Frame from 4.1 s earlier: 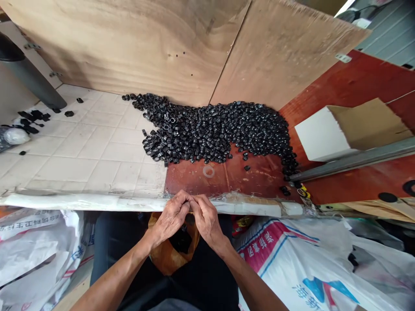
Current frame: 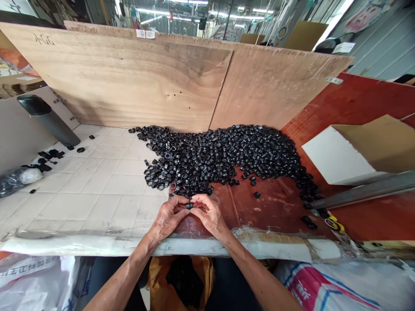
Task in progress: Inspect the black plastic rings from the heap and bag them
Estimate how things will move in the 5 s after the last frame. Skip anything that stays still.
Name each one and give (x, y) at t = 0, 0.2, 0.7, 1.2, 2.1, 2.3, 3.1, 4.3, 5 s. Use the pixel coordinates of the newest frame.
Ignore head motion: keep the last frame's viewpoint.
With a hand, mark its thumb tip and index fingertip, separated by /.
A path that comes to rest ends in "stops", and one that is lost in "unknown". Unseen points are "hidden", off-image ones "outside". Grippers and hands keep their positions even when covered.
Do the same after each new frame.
black plastic ring pair: (189, 206) (190, 206) (189, 205) (188, 205) (195, 231) stops
left hand: (189, 210)/(189, 204) (189, 211)/(190, 205) (187, 209)/(187, 203) (188, 209)/(188, 203) (186, 206)/(187, 200) (183, 205)/(188, 202) (186, 203)/(187, 199) (190, 208)/(190, 205) (189, 209)/(190, 205)
right hand: (193, 208)/(192, 200) (193, 205)/(192, 197) (191, 209)/(197, 217) (192, 208)/(194, 214) (197, 205)/(192, 199) (196, 204)/(191, 201) (191, 209)/(189, 207) (192, 208)/(190, 201) (193, 207)/(190, 207)

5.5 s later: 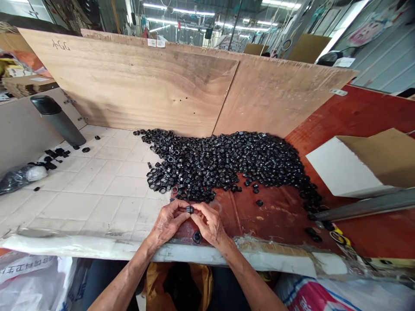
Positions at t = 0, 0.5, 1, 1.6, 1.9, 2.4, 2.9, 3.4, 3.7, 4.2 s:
black plastic ring pair: (190, 210) (190, 211) (190, 212) (194, 219) (190, 217) (187, 229) stops
left hand: (190, 213)/(190, 209) (190, 214)/(190, 210) (191, 216)/(191, 214) (188, 222)/(200, 223) (191, 219)/(193, 220) (190, 215)/(189, 213) (185, 211)/(187, 210) (189, 210)/(189, 204) stops
right hand: (193, 214)/(192, 215) (195, 212)/(193, 214) (194, 214)/(192, 215) (192, 213)/(197, 222) (191, 220)/(193, 219) (198, 210)/(200, 215) (197, 210)/(196, 210) (193, 212)/(192, 206) stops

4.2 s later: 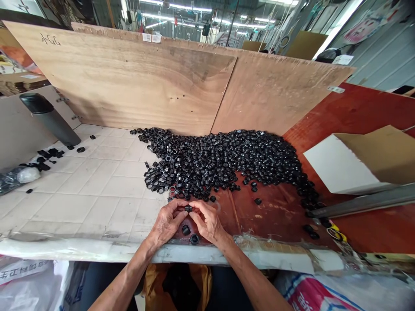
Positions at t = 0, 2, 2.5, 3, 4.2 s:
black plastic ring pair: (188, 208) hidden (183, 210) (188, 209) (189, 241)

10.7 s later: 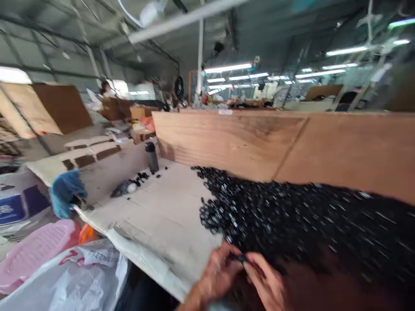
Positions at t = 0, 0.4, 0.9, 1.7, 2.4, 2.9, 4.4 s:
black plastic ring pair: (241, 258) (246, 258) (262, 285) stops
black plastic ring: hidden hidden hidden hidden (256, 263) (253, 263) (246, 265)
left hand: (244, 265)/(240, 259) (236, 263)/(243, 260) (237, 253)/(237, 247) (239, 262)/(239, 259) (250, 264)/(245, 254) (248, 265)/(247, 258) (247, 270)/(249, 263)
right hand: (244, 264)/(242, 259) (241, 259)/(241, 263) (280, 272)/(276, 261) (257, 280)/(253, 276) (255, 268)/(257, 262) (252, 270)/(252, 262) (251, 260)/(255, 278)

